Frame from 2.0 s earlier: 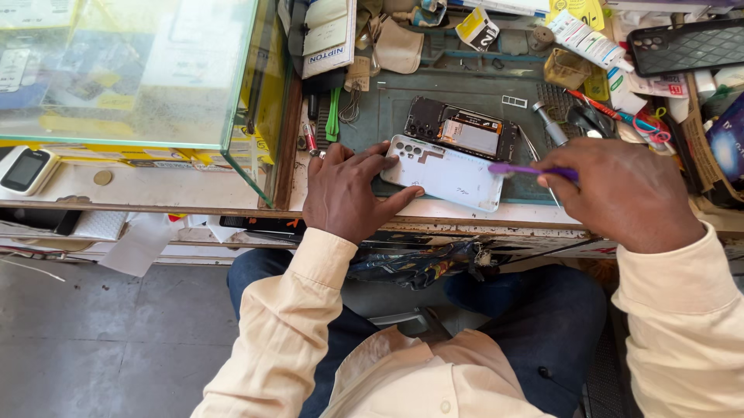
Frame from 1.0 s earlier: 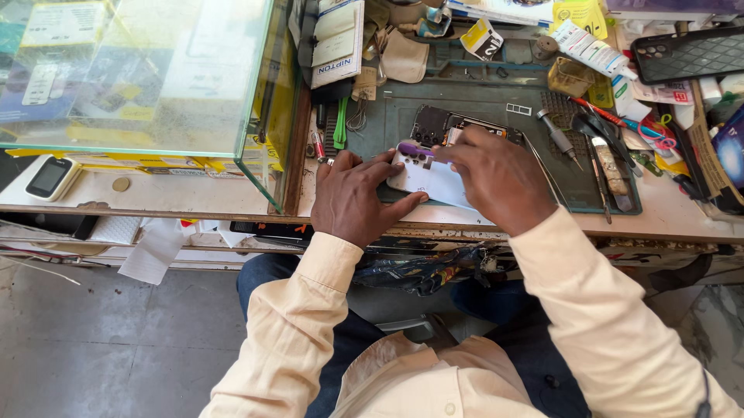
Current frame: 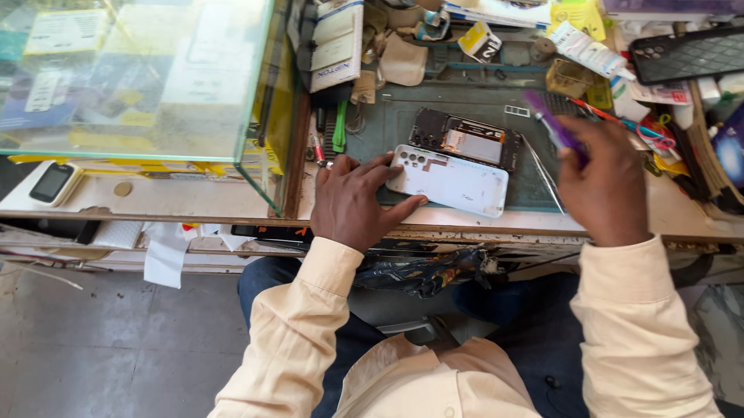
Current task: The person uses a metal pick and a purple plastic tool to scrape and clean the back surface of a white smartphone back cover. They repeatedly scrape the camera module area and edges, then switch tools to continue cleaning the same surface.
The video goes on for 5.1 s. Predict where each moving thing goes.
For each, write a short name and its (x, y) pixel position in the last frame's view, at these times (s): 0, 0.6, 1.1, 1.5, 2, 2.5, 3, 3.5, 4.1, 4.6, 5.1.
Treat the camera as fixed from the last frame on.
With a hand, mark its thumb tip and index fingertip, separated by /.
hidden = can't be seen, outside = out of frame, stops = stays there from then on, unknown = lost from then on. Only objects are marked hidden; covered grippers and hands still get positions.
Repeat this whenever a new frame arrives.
purple toothbrush: (558, 131) (561, 166) stops
metal tweezers: (543, 174) (543, 174) (569, 163) (512, 135) (455, 155) (439, 152) stops
left hand: (420, 201)/(395, 172) (424, 203)/(398, 170) (422, 203)/(395, 171) (419, 204)/(394, 165) (417, 204)/(391, 178) (419, 205)/(390, 191) stops
right hand: (561, 148)/(564, 124) (548, 183)/(562, 168) (571, 177)/(576, 163) (510, 150)/(514, 139) (414, 151)/(433, 151) (418, 156)/(418, 148) stops

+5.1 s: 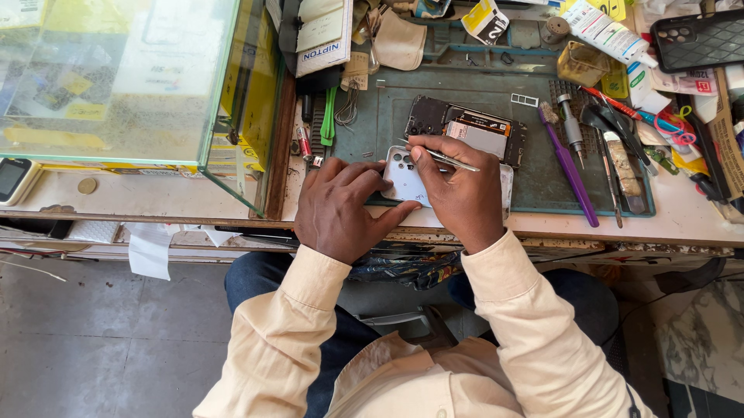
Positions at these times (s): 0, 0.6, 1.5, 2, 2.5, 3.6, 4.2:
left hand: (415, 208)/(381, 193) (415, 208)/(381, 192) (414, 210)/(375, 189) (413, 210)/(376, 188) (414, 209)/(377, 188) (416, 207)/(377, 160) (411, 206)/(379, 169)
right hand: (411, 151)/(411, 140) (413, 150)/(412, 138) (412, 158)/(412, 154) (411, 161)/(410, 155) (412, 159)/(411, 155) (414, 162)/(414, 161) (409, 167)/(410, 164)

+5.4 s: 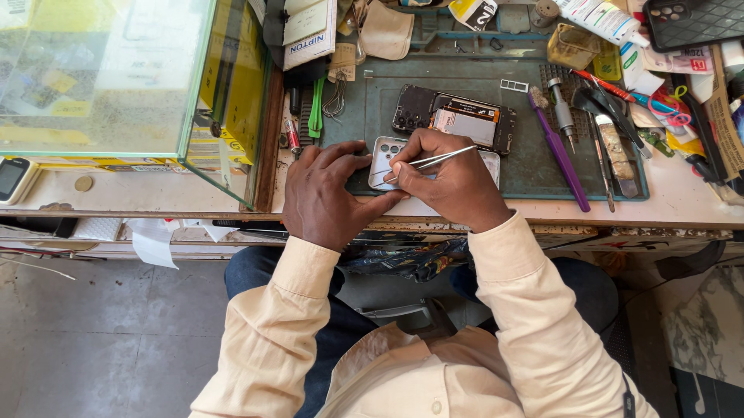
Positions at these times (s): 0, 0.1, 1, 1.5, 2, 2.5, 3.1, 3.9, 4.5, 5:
metal tweezers: (429, 161) (428, 160) (426, 142) (429, 140) (428, 140) (430, 141) (426, 128) (484, 137) (533, 164) (506, 159)
left hand: (398, 195)/(368, 161) (397, 196)/(368, 161) (400, 195)/(367, 158) (400, 196)/(365, 157) (400, 195)/(367, 157) (400, 196)/(367, 153) (401, 194)/(374, 170) (401, 196)/(374, 170) (419, 196)/(380, 143) (445, 206)/(391, 129)
right hand: (395, 170)/(400, 171) (392, 167)/(397, 168) (398, 140)/(397, 139) (401, 136)/(400, 137) (400, 138)/(400, 137) (400, 138)/(399, 137) (395, 133)/(389, 126) (447, 132)/(446, 120) (494, 153)/(495, 143) (465, 150)/(468, 142)

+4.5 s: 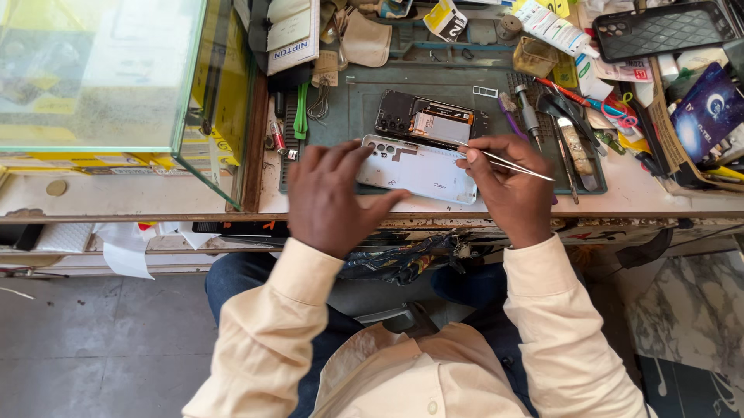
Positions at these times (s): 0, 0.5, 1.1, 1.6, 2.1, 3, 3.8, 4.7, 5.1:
metal tweezers: (506, 164) (482, 159) (477, 162) (478, 161) (482, 161) (486, 162) (489, 162) (444, 163) (446, 166)
left hand: (404, 196)/(365, 146) (429, 205)/(375, 133) (428, 203)/(371, 135) stops
right hand: (471, 154)/(471, 145) (444, 152)/(446, 145) (442, 152)/(445, 147) (445, 152)/(446, 146) (447, 150)/(449, 146) (454, 151)/(456, 147) (455, 152)/(457, 147) (422, 165)/(423, 146) (420, 161)/(427, 149)

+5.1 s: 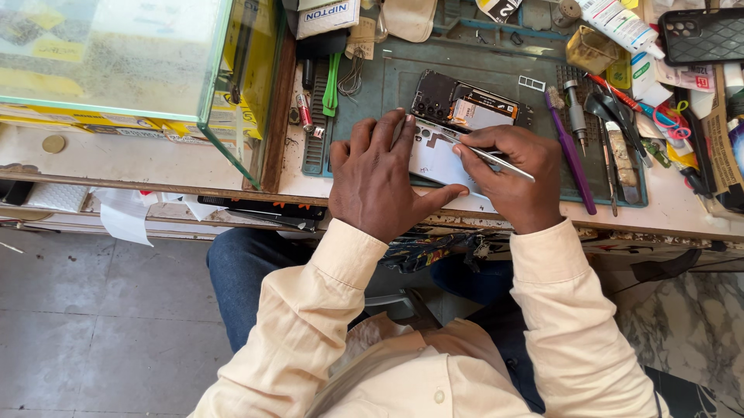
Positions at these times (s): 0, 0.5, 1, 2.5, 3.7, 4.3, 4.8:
metal tweezers: (486, 157) (480, 159) (478, 150) (565, 169) (549, 160) (566, 159) (571, 171)
right hand: (458, 149)/(468, 137) (455, 149)/(461, 138) (452, 142)/(458, 134) (526, 162)/(533, 158) (506, 154)/(515, 150) (531, 169)/(539, 160) (526, 174)/(529, 167)

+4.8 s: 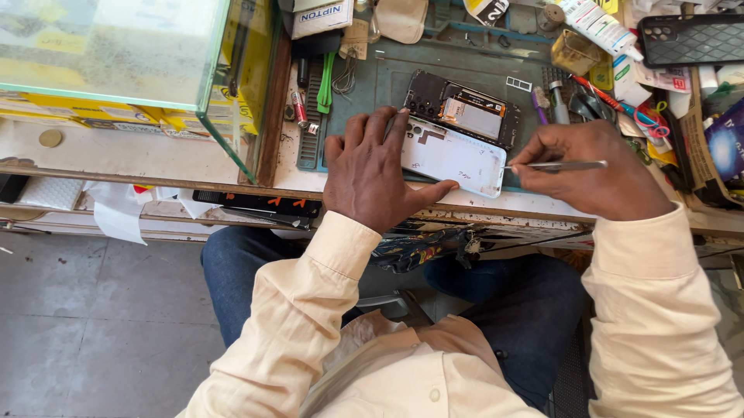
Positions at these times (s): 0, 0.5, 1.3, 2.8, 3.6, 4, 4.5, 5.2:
metal tweezers: (556, 166) (555, 158) (563, 161) (542, 151) (524, 127) (529, 125) (524, 134) (569, 155)
right hand: (513, 170)/(516, 164) (517, 169)/(522, 164) (519, 169)/(512, 157) (509, 169)/(515, 159) (499, 159)/(502, 153) (500, 158)/(501, 154) (498, 162)/(504, 159) (530, 156)/(533, 157)

